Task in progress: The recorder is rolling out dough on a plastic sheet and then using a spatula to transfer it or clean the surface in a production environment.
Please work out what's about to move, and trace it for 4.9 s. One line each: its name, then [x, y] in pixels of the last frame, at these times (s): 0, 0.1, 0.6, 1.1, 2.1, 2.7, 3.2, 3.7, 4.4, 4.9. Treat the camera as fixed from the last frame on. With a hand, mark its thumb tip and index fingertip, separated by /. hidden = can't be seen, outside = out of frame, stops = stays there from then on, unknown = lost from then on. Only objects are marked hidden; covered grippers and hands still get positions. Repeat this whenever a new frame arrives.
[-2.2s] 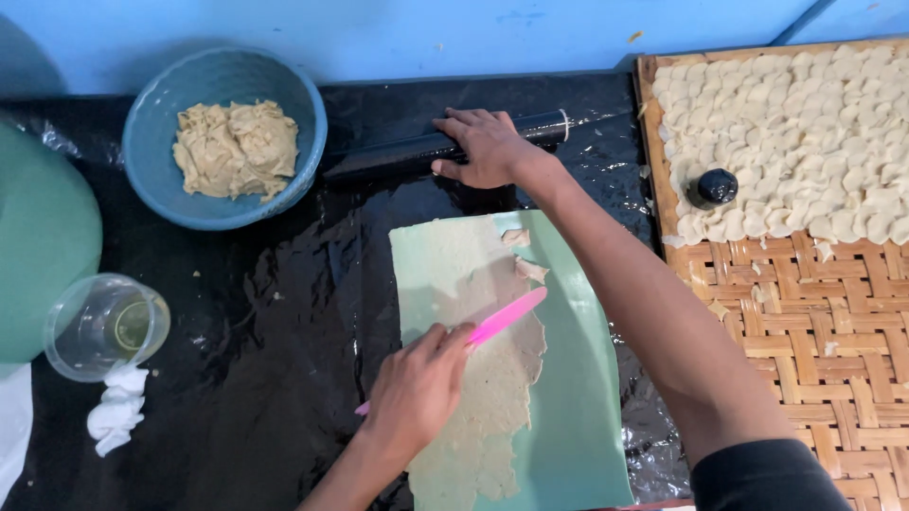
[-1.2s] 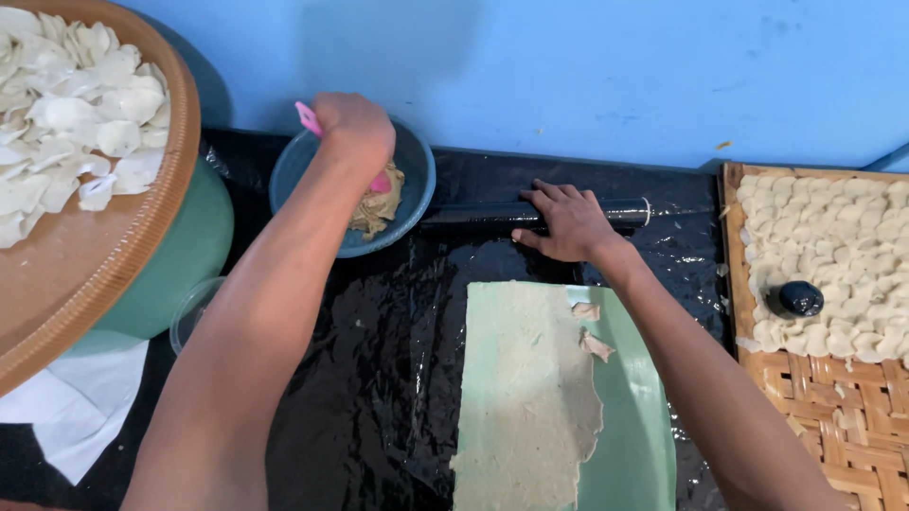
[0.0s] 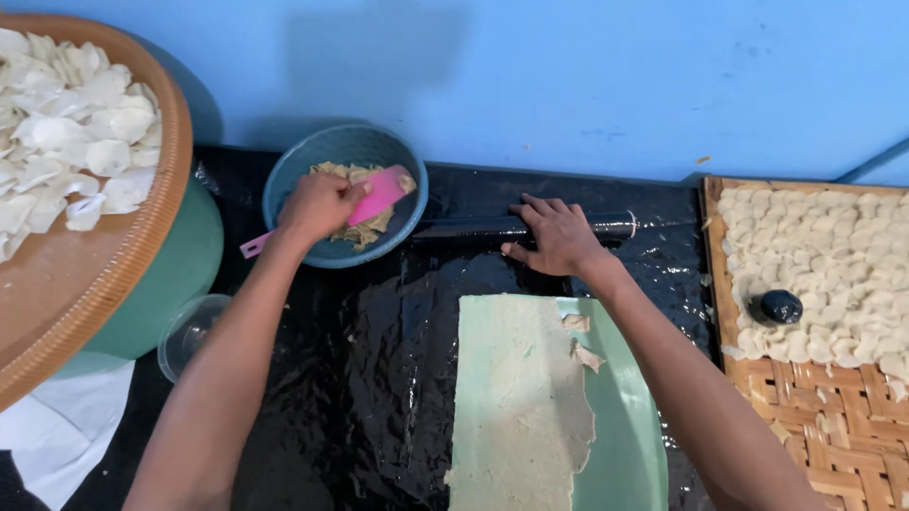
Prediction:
pink spatula: [341, 209] [347, 214] [392, 297] [517, 377] [348, 342] stops
black rolling pin: [520, 230] [522, 231] [525, 237] [514, 237] [547, 231] [460, 303] [478, 327] [523, 355] [526, 360] [527, 364]
small lump of dough: [406, 183] [410, 186] [469, 272] [590, 361] [571, 347] stops
left hand: [369, 188]/[350, 203] [369, 190]/[348, 205] [415, 276]/[385, 297] [514, 389]/[535, 352] [422, 340]/[390, 290] [454, 365]/[420, 345] [467, 389]/[436, 366] [525, 383]/[507, 341] [528, 387]/[534, 336] [525, 384]/[525, 344]
right hand: [507, 249]/[517, 206] [506, 250]/[517, 206] [501, 254]/[511, 209] [500, 258]/[512, 213] [575, 263]/[575, 220] [589, 328]/[572, 304] [607, 357]/[589, 336] [614, 388]/[613, 350] [595, 328]/[597, 281] [618, 380]/[610, 341]

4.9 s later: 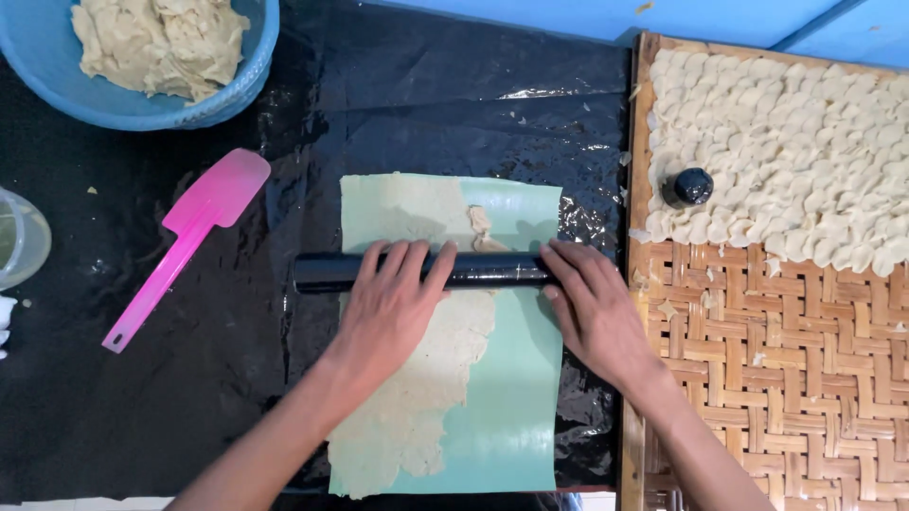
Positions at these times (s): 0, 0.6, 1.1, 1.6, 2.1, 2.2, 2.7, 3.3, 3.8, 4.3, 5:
black rolling pin: [446, 270] [448, 282] [452, 292] [449, 242] [455, 242] [453, 255] [456, 258] [459, 217] [454, 235] [466, 211] [473, 250]
green plastic sheet: [447, 332] [447, 332] [447, 332] [447, 332] [447, 332] [447, 332] [447, 332] [436, 303] stops
left hand: [442, 292]/[446, 246] [434, 313]/[459, 259] [442, 320]/[449, 270] [444, 264]/[450, 216] [474, 258]/[444, 186] [473, 283]/[450, 217] [439, 282]/[442, 232] [442, 241]/[453, 197] [466, 227]/[435, 169] [478, 204]/[450, 138] [444, 272]/[458, 215]
right hand: [547, 291]/[546, 247] [533, 282]/[550, 222] [550, 323]/[548, 280] [522, 230]/[531, 172] [520, 214]/[535, 155] [522, 244]/[541, 185] [520, 435]/[526, 348] [483, 394]/[481, 331] [522, 195]/[537, 141] [538, 176]/[562, 122] [542, 214]/[553, 166]

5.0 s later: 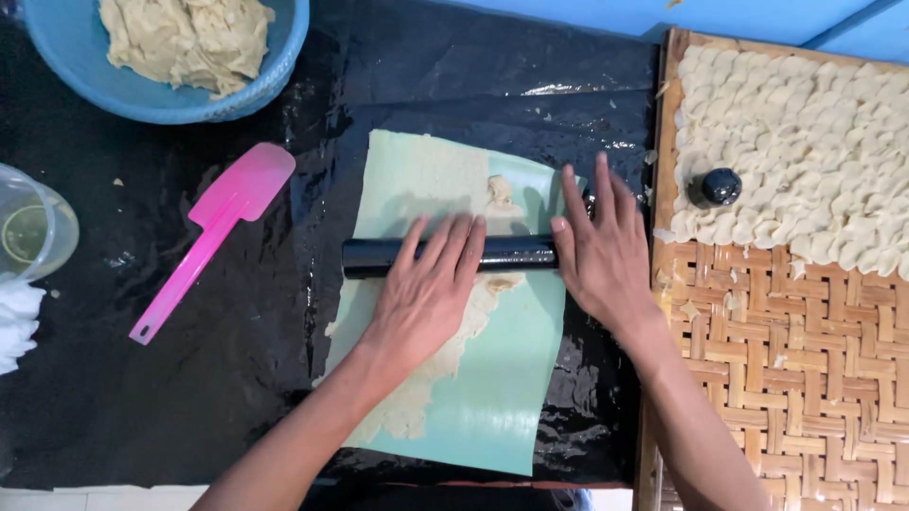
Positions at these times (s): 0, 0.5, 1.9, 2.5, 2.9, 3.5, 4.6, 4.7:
black rolling pin: [487, 254] [483, 267] [480, 281] [484, 325] [486, 276] [484, 322] [489, 241] [485, 260]
left hand: [457, 275]/[473, 219] [489, 309]/[467, 238] [486, 302]/[459, 236] [446, 346]/[461, 301] [485, 283]/[454, 220] [464, 383]/[454, 320] [490, 188]/[450, 118] [487, 229]/[448, 160]
right hand: [556, 219]/[568, 171] [553, 254]/[580, 199] [554, 283]/[581, 230] [564, 336]/[576, 309] [543, 260]/[569, 204] [545, 368]/[572, 314] [550, 172]/[580, 123] [547, 211]/[575, 157]

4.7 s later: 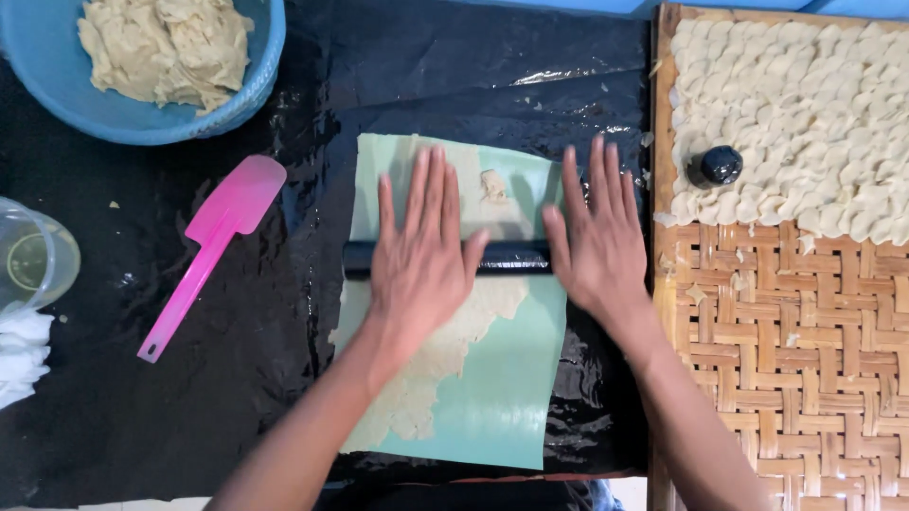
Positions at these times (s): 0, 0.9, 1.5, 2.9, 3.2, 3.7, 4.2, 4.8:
black rolling pin: [487, 258] [491, 263] [485, 198] [492, 185] [494, 224] [497, 163] [494, 194] [500, 250]
left hand: [488, 227]/[444, 157] [455, 288]/[470, 244] [480, 189]/[444, 123] [460, 223]/[464, 161] [467, 289]/[466, 235] [456, 191]/[462, 133] [446, 258]/[455, 195] [445, 267]/[458, 226]
right hand: [550, 204]/[576, 146] [575, 249]/[584, 214] [536, 139]/[553, 81] [541, 179]/[574, 117] [546, 268]/[573, 208] [553, 134]/[568, 93] [545, 212]/[568, 151] [562, 274]/[571, 236]

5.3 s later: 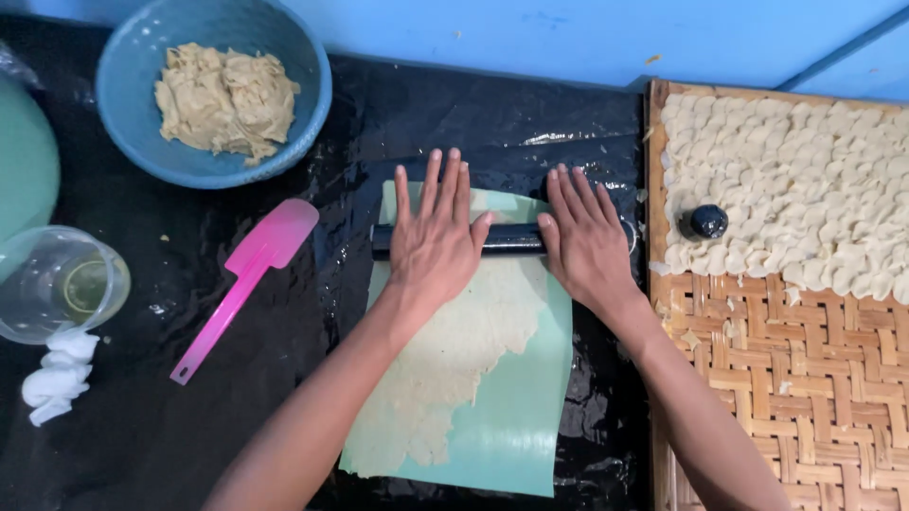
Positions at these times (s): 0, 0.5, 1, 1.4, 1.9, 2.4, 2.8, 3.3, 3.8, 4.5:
black rolling pin: [503, 240] [494, 265] [492, 255] [491, 246] [488, 201] [489, 252] [483, 208] [478, 232] [481, 194] [480, 224]
left hand: [489, 220]/[458, 168] [486, 274]/[457, 216] [490, 246]/[452, 179] [460, 265]/[469, 223] [476, 204]/[459, 151] [478, 317]/[461, 254] [483, 212]/[451, 157] [474, 262]/[449, 203] [475, 141]/[443, 95] [476, 238]/[456, 184]
right hand: [544, 217]/[555, 173] [534, 270]/[553, 218] [530, 235]/[546, 185] [536, 246]/[548, 198] [532, 180]/[538, 145] [537, 296]/[554, 241] [531, 199]/[542, 153] [524, 244]/[542, 192] [522, 141]/[529, 108] [508, 242]/[526, 194]

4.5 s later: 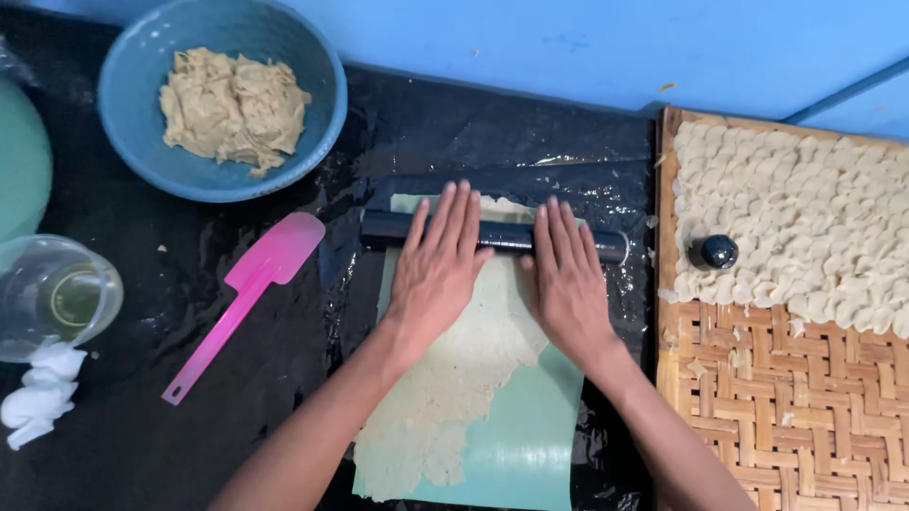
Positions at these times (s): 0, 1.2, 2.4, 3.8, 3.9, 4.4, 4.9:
pink spatula: [244, 301] [244, 312] [396, 214] [323, 203] [321, 208] [317, 216] [350, 210]
black rolling pin: [496, 237] [502, 187] [498, 156] [499, 155] [500, 159] stops
thin strip of dough: hidden hidden [507, 191] [482, 188] [482, 188] [482, 188] [487, 196]
left hand: [491, 252]/[473, 196] [248, 347]/[222, 311] [351, 226]/[374, 210] [327, 211]/[317, 212] [326, 212]/[315, 215] [312, 218]/[312, 219] [362, 211]/[351, 211]
right hand: [524, 257]/[545, 208] [544, 207]/[554, 179] [554, 141]/[559, 146] [547, 153]/[552, 146] [543, 162]/[549, 149] [530, 170]/[546, 154] [529, 166]/[555, 160]

